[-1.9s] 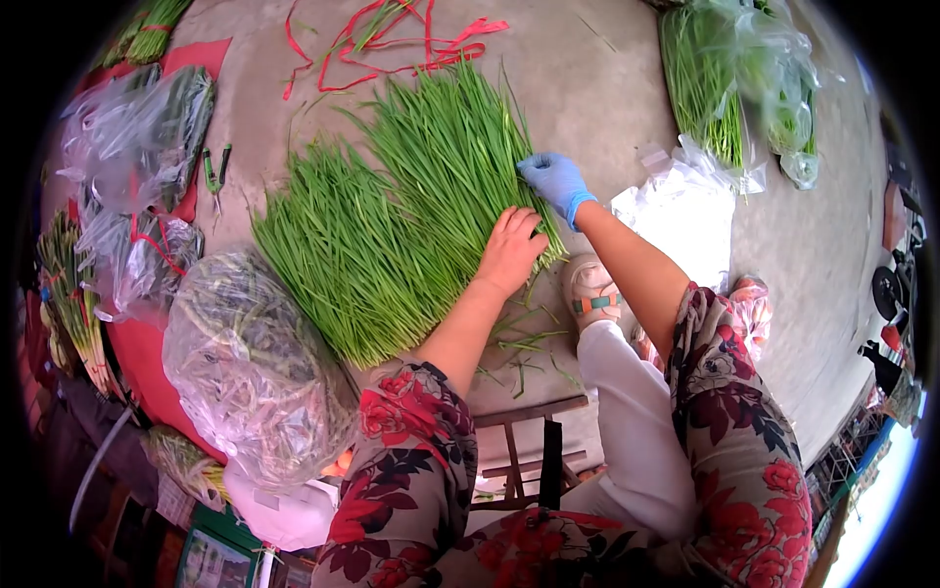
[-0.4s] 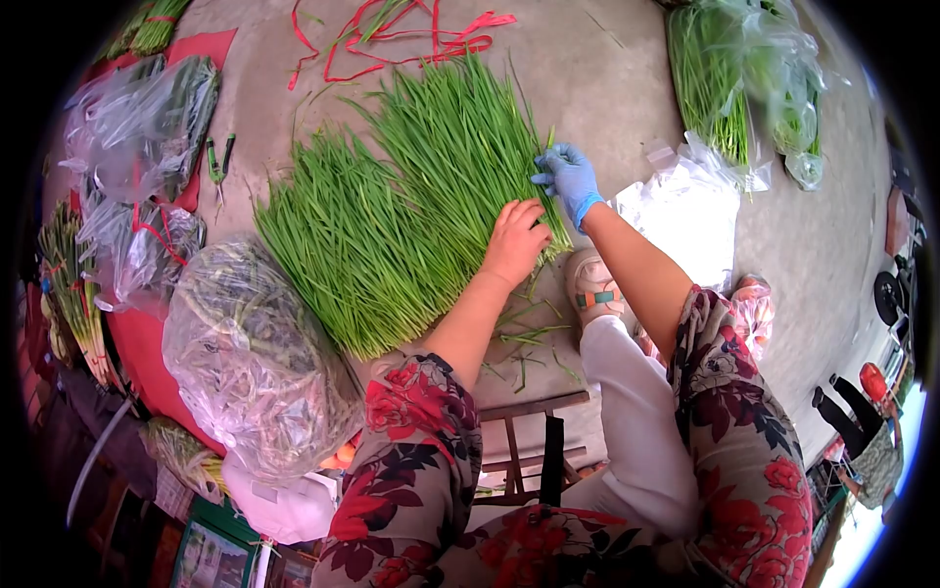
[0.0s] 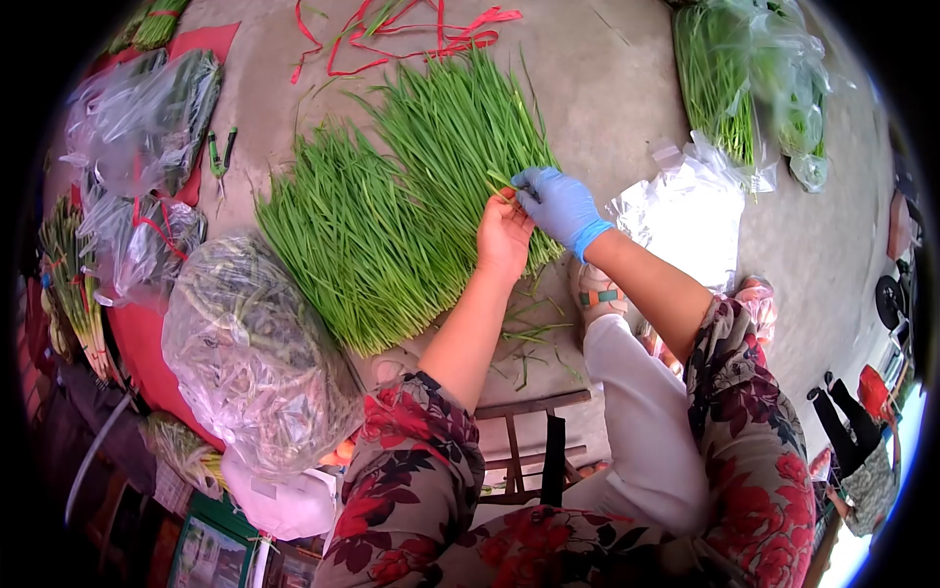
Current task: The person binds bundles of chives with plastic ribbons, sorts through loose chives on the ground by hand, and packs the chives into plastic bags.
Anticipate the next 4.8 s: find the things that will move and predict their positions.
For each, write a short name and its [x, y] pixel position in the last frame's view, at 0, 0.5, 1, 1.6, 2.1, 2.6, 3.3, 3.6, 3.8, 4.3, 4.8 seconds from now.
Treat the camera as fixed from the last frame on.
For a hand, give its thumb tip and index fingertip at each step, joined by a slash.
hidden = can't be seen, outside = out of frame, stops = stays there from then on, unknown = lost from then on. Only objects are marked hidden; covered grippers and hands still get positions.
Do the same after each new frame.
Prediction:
small bunch of wilted chive leaves: [502, 191] [492, 166] [493, 176] [500, 187] [505, 196] [516, 197] [509, 200] [506, 200] [507, 203] [504, 190] [501, 202]
left hand: [508, 201]/[514, 188] [502, 166]/[510, 175] [500, 181]/[493, 171] [492, 203]/[518, 176] [487, 207]/[495, 184] [489, 204]/[513, 173] [492, 208]/[503, 176] [492, 210]/[497, 180] [494, 209]/[498, 181] [505, 204]/[504, 180] [502, 202]/[497, 198]
right hand: [521, 192]/[523, 188] [545, 169]/[537, 152] [523, 196]/[525, 190] [556, 169]/[556, 167] [524, 191]/[522, 178] [525, 181]/[526, 183] [518, 177]/[518, 171] [509, 167]/[518, 168] [497, 149]/[513, 151] [536, 178]/[539, 182] [512, 212]/[507, 197]

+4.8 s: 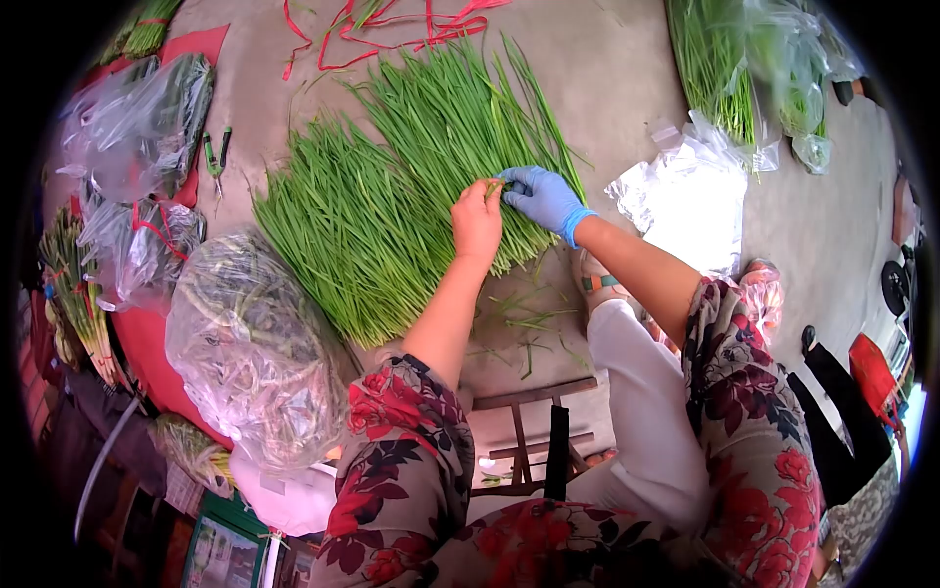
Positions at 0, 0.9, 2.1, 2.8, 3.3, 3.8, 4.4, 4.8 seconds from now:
small bunch of wilted chive leaves: [496, 187] [481, 161] [475, 164] [469, 158] [480, 150] [473, 148] [477, 150] [468, 171]
left hand: [498, 187]/[493, 183] [489, 163]/[498, 160] [484, 158]/[495, 161] [482, 160]/[487, 157] [487, 157]/[487, 151] [483, 159]/[484, 154] [487, 157]/[485, 153] [483, 183]/[476, 180]
right hand: [508, 197]/[503, 182] [511, 154]/[518, 155] [514, 163]/[512, 167] [511, 160]/[518, 159] [500, 169]/[510, 164] [509, 163]/[514, 162] [506, 171]/[512, 169] [490, 183]/[495, 179]

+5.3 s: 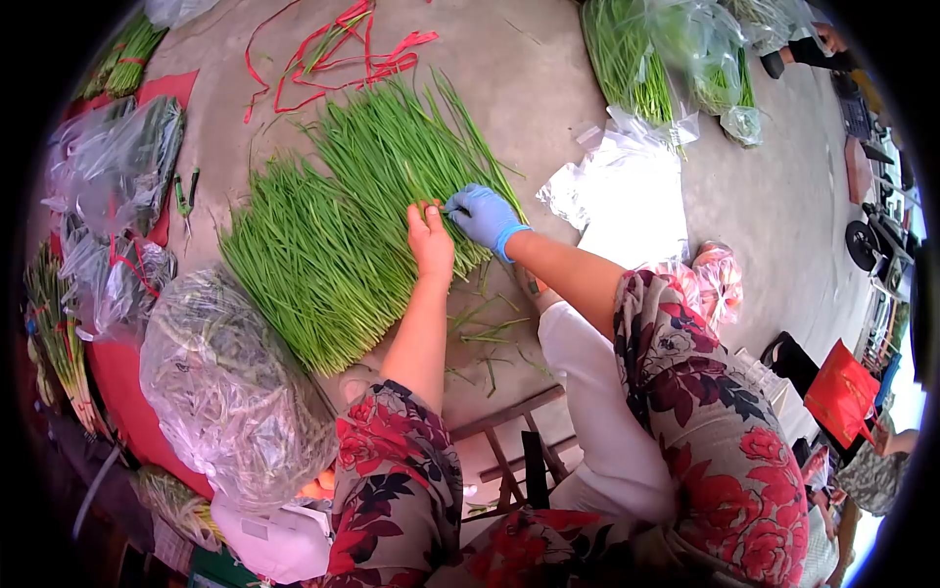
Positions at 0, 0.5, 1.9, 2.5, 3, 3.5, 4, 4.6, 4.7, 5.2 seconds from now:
pile of loose green chives: [313, 268] [313, 268] [313, 268] [313, 268] [313, 268] [313, 268] [313, 268] [313, 266] [318, 259] [345, 235]
small bunch of wilted chive leaves: [432, 206] [362, 180] outside outside outside hidden hidden hidden hidden hidden
left hand: [430, 203]/[427, 201] [364, 204]/[372, 204] outside/[380, 579] outside outside outside/[236, 534] [280, 340]/[284, 340] [313, 307]/[300, 323] [321, 297]/[313, 306] [333, 282]/[332, 275]
right hand: [452, 212]/[452, 207] [449, 198]/[452, 181] outside outside outside outside/[346, 537] [361, 273]/[369, 255] [356, 287]/[378, 245] [353, 287]/[376, 247] [383, 266]/[389, 233]

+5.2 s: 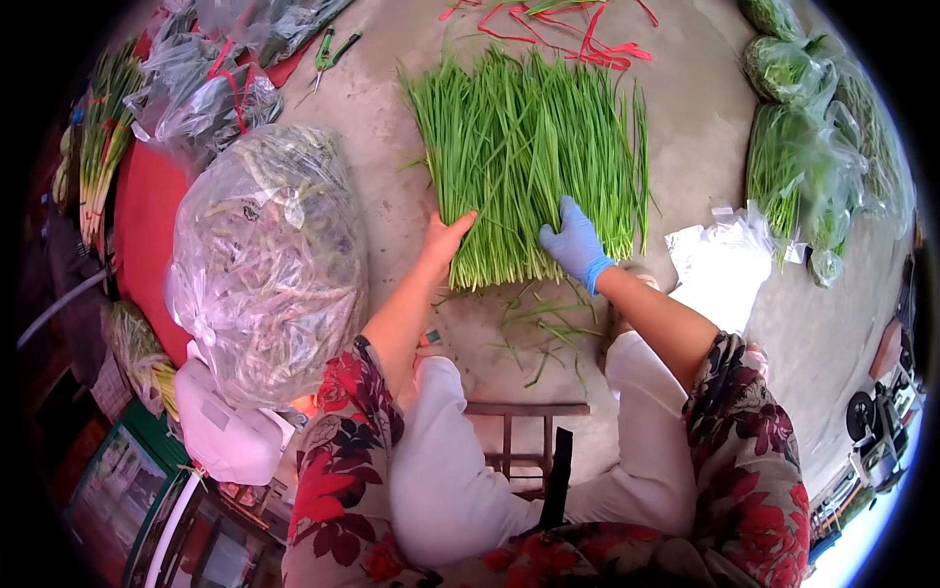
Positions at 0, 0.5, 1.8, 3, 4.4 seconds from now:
pile of loose green chives: [496, 176] [469, 168] [463, 158] stops
clear plastic bag: [720, 250] [720, 250] [720, 250] [687, 266] [658, 222]
left hand: [471, 212]/[464, 206] [495, 205]/[435, 178] [422, 194]/[381, 195] [685, 266]/[665, 248] [665, 206]/[663, 233]
right hand: [539, 225]/[553, 199] [521, 238]/[517, 202] [617, 172]/[638, 160] [725, 288]/[734, 290] [741, 245]/[777, 220]

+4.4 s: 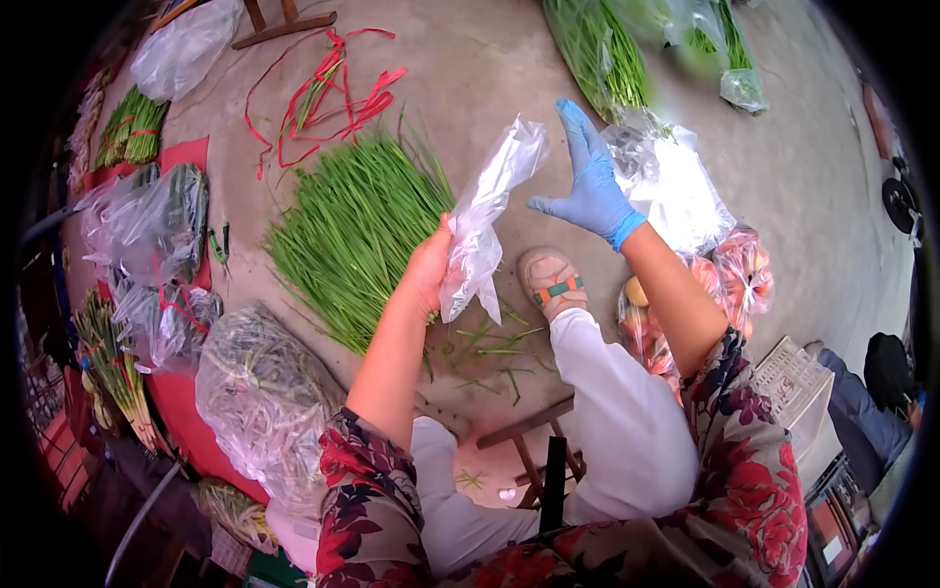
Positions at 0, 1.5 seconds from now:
clear plastic bag: [485, 213] [303, 495]
left hand: [444, 213]/[472, 230] [296, 500]/[298, 491]
right hand: [541, 180]/[555, 118] [307, 483]/[306, 483]

